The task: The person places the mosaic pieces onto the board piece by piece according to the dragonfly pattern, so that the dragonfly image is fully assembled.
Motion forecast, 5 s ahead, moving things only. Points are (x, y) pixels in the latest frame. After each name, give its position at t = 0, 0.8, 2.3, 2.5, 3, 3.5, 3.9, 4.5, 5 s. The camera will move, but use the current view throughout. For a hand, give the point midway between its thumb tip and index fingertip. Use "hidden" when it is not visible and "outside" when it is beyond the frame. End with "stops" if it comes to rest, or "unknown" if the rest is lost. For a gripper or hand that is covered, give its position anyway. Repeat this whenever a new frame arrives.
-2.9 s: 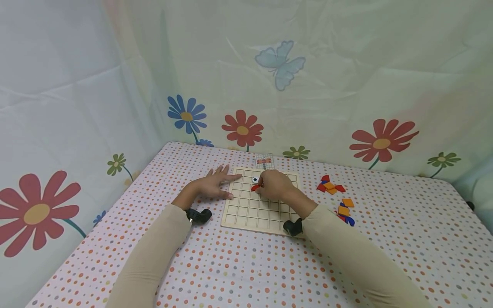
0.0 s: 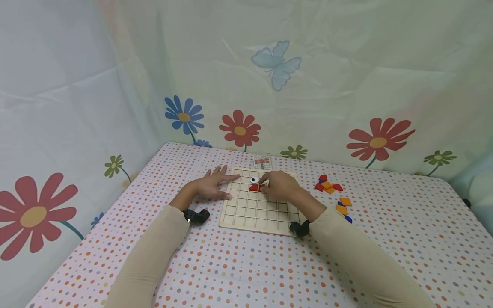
red quarter-circle tile: (319, 187) hidden (312, 197) (310, 198) (308, 198) (308, 199) (306, 199) (306, 193) (272, 197)
right hand: (271, 187) (299, 183) (327, 201) (325, 205) (320, 199) (316, 201) (316, 201) (313, 195) (280, 202)

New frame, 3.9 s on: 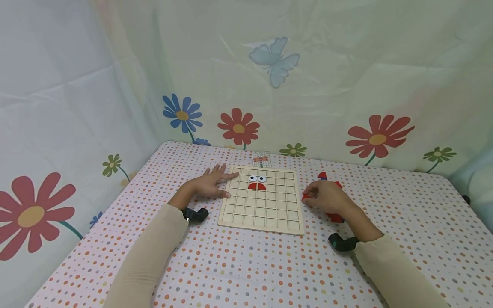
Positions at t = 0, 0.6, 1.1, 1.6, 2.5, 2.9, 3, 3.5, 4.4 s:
red quarter-circle tile: (305, 197) (305, 192) (271, 195) (261, 193) stops
right hand: (315, 199) (312, 193) (279, 200) (269, 196) (270, 195) (269, 195) (269, 195) (283, 196) (340, 214)

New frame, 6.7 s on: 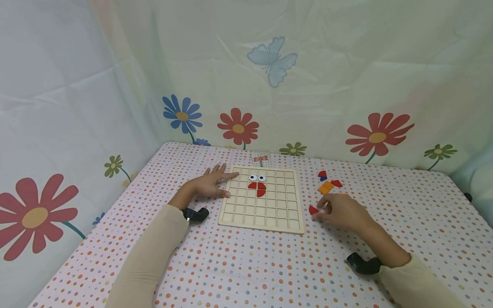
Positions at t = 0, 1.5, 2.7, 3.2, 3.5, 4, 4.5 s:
red quarter-circle tile: (313, 210) (303, 208) (251, 191) stops
right hand: (328, 215) (317, 213) (265, 196) stops

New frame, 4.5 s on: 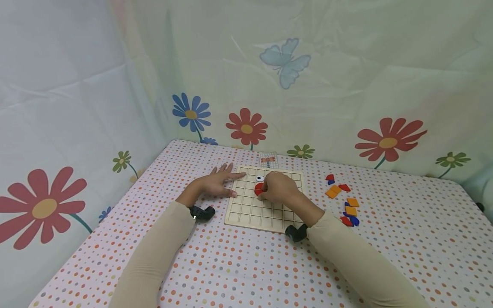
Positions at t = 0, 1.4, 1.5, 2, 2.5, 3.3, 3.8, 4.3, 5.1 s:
orange square tile: (331, 193) (331, 193) (331, 193) (331, 193) (331, 193) (332, 194) (333, 194) (332, 195) (298, 193)
right hand: (272, 197) (298, 194) (306, 192) (339, 190) (345, 196) (349, 200) (350, 202) (350, 202) (314, 198)

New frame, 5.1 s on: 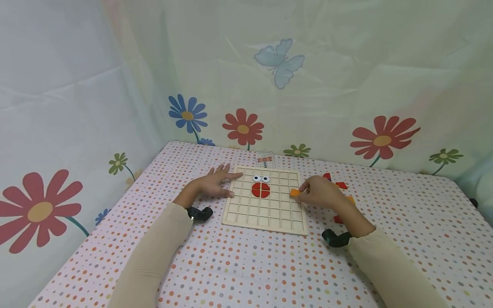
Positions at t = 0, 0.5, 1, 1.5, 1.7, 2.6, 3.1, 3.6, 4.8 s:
orange square tile: (294, 192) (281, 189) (275, 187) stops
right hand: (310, 196) (296, 191) (290, 189) (290, 189) (291, 190) (314, 201) (360, 199) stops

